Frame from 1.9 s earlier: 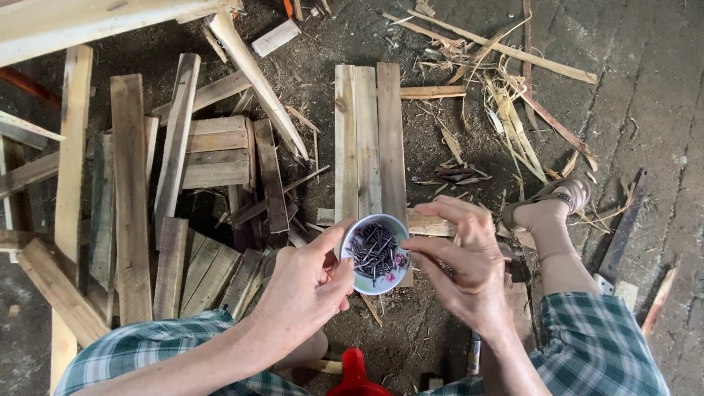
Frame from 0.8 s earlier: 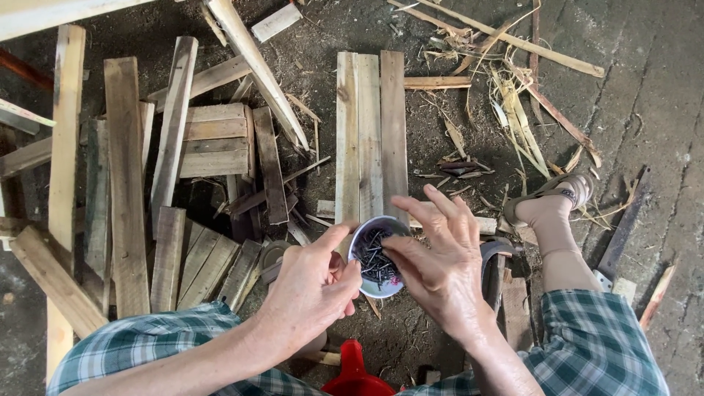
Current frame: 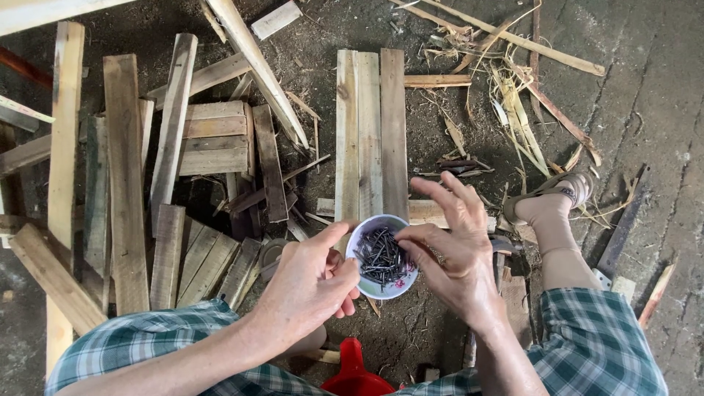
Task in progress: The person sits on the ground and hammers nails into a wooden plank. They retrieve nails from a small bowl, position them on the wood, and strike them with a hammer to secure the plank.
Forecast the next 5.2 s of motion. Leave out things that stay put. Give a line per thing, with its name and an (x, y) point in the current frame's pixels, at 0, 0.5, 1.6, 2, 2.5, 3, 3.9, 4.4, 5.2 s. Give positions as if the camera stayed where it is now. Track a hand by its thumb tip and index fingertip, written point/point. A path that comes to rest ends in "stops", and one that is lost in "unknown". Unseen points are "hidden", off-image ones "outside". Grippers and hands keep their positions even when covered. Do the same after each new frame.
small bowl of nails: (383, 256) (382, 258) (385, 265) (296, 183) (264, 207) (277, 197) (288, 178) (220, 155) (361, 249)
thin dark metal rod: hidden hidden hidden (362, 203) (273, 107) outside stops
left hand: (356, 269)/(354, 222) (355, 265)/(364, 228) (355, 271)/(370, 233) (263, 207)/(274, 167) (232, 225)/(240, 190) (251, 219)/(253, 176) (249, 203)/(268, 159) (191, 184)/(196, 142) (331, 257)/(352, 229)
right hand: (398, 242)/(397, 236) (393, 247)/(395, 250) (406, 220)/(396, 228) (357, 190)/(353, 185) (264, 89)/(266, 80) outside outside outside (366, 235)/(351, 228)

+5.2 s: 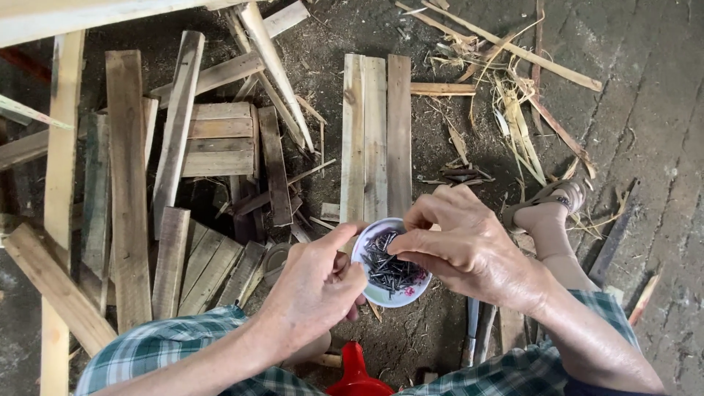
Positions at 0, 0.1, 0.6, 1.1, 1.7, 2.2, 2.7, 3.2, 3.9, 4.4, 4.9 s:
small bowl of nails: (392, 263) (395, 261) (370, 246) (388, 251) (348, 196) hidden hidden hidden hidden hidden hidden
claw hammer: (485, 330) (485, 330) (485, 330) (485, 330) (485, 330) (485, 330) (485, 330) (485, 330) (490, 299) (490, 308) (487, 323)
curved billhook knife: (473, 314) (473, 314) (473, 314) (473, 314) (473, 314) (473, 314) (473, 314) (473, 314) (473, 314) (488, 272) (493, 285)
small steel nail: hidden hidden hidden (404, 241) (450, 189) (508, 220) (498, 235) (432, 263) (370, 223) (362, 218) (358, 222)
left hand: (363, 270)/(381, 242) (367, 268)/(386, 240) (355, 266)/(372, 219) (360, 264)/(370, 234) (319, 221)/(317, 182) outside (108, 47)/(120, 40) (428, 274)/(435, 269) (378, 226)/(377, 222) (372, 220)/(370, 215) (368, 222)/(366, 218)
right hand: (401, 251)/(388, 245) (390, 256)/(392, 250) (367, 233)/(371, 236) (400, 237)/(403, 244) (455, 191)/(449, 185) (519, 211)/(506, 209) (509, 234)/(502, 232) (441, 262)/(438, 263) (474, 303)/(483, 304) (485, 307)/(487, 303) (484, 301)/(482, 302)

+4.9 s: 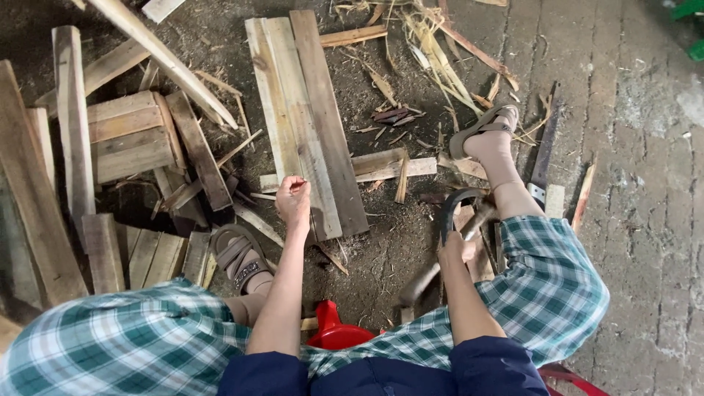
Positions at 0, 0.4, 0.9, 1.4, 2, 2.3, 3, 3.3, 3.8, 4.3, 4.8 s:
claw hammer: (451, 251) (449, 246) (410, 230) (414, 235) (414, 233) (414, 234) (417, 222) (399, 188) (370, 170) (362, 174) (361, 168)
small steel nail: (298, 185) (295, 186) (302, 186) (308, 186) (333, 171) stops
left hand: (308, 183)/(305, 179) (305, 188)/(302, 182) (278, 208)/(274, 205) (315, 185)/(313, 181) (338, 169)/(337, 167) stops
right hand: (447, 234)/(446, 235) (448, 235)/(460, 242) (397, 228)/(407, 226) (407, 237)/(414, 237) (406, 230)/(417, 236) (406, 233)/(417, 238) (410, 217)/(416, 218) (384, 197)/(392, 186) (364, 177)/(368, 184) (358, 186)/(362, 182) (356, 184)/(362, 181)

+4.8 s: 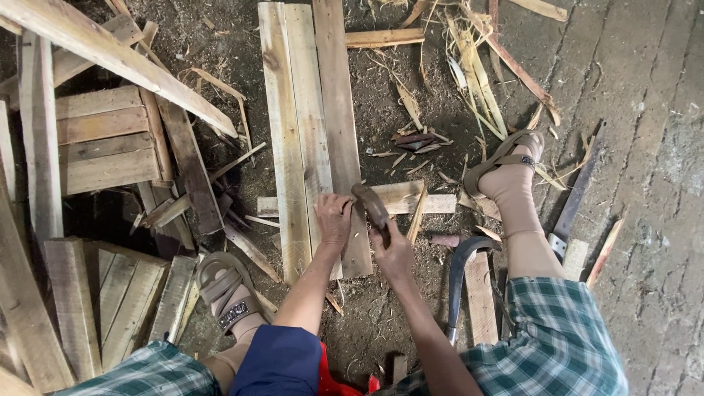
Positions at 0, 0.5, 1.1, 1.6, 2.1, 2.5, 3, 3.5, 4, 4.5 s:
claw hammer: (381, 223) (380, 221) (381, 229) (384, 225) (394, 225) (403, 229) (414, 227) (415, 225) (411, 227) (406, 228)
left hand: (349, 202)/(349, 200) (349, 202)/(350, 201) (351, 203)/(350, 204) (350, 202)/(348, 203) (352, 219)/(346, 199) (368, 236)/(359, 208) (378, 215)/(385, 188) (377, 195)/(377, 188) (376, 196)/(376, 189) (361, 224)/(347, 184)
right hand: (371, 233)/(377, 228) (374, 230)/(375, 233) (371, 236)/(376, 232) (377, 233)/(379, 230) (383, 232)/(387, 225) (392, 233)/(397, 225) (406, 226)/(412, 222) (409, 229)/(408, 231) (407, 230)/(409, 226) (395, 235)/(397, 233)

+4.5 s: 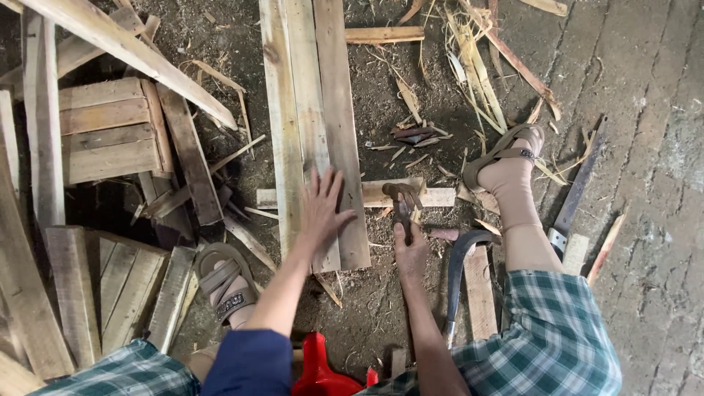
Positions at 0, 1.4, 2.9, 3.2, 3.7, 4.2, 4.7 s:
claw hammer: (405, 220) (392, 222) (390, 234) (386, 249) (394, 246) (412, 240) (406, 241)
left hand: (359, 215)/(345, 176) (331, 196)/(351, 182) (350, 188)/(352, 174) (280, 196)/(272, 186) (303, 228)/(294, 220) (348, 230)/(343, 201) (343, 224)/(334, 186)
right hand: (394, 227)/(395, 225) (380, 227)/(377, 225) (371, 237)/(376, 239) (364, 244)/(377, 241) (374, 245)/(385, 239) (394, 240)/(404, 234) (391, 238)/(400, 233)

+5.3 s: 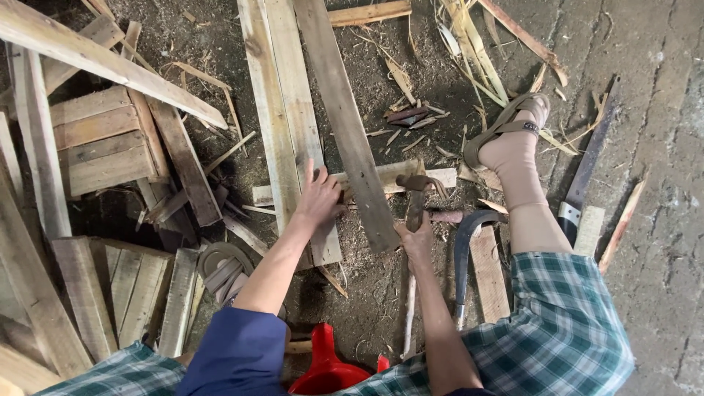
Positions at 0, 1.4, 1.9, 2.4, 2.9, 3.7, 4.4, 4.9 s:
claw hammer: (414, 223) (383, 236) (383, 235) (383, 233) (392, 238) (378, 251) (374, 248) (383, 246)
darker brown wooden plank: (345, 114) (331, 117) (330, 118) (330, 118) (336, 134) (332, 137) (330, 133) (332, 130)
pale wooden plank: (303, 124) (302, 125) (302, 125) (302, 125) (309, 138) stops
left hand: (346, 210)/(337, 187) (342, 228)/(346, 208) (359, 233)/(363, 205) (359, 233)/(362, 205) (306, 223)/(309, 203) (347, 263)/(343, 229) (345, 260)/(351, 229) (336, 249)/(352, 230)
right hand: (396, 225)/(408, 219) (365, 231)/(377, 227) (366, 229)/(379, 224) (366, 230)/(379, 224) (373, 231)/(386, 227) (359, 241)/(371, 238) (356, 241)/(367, 238) (370, 239)/(375, 240)

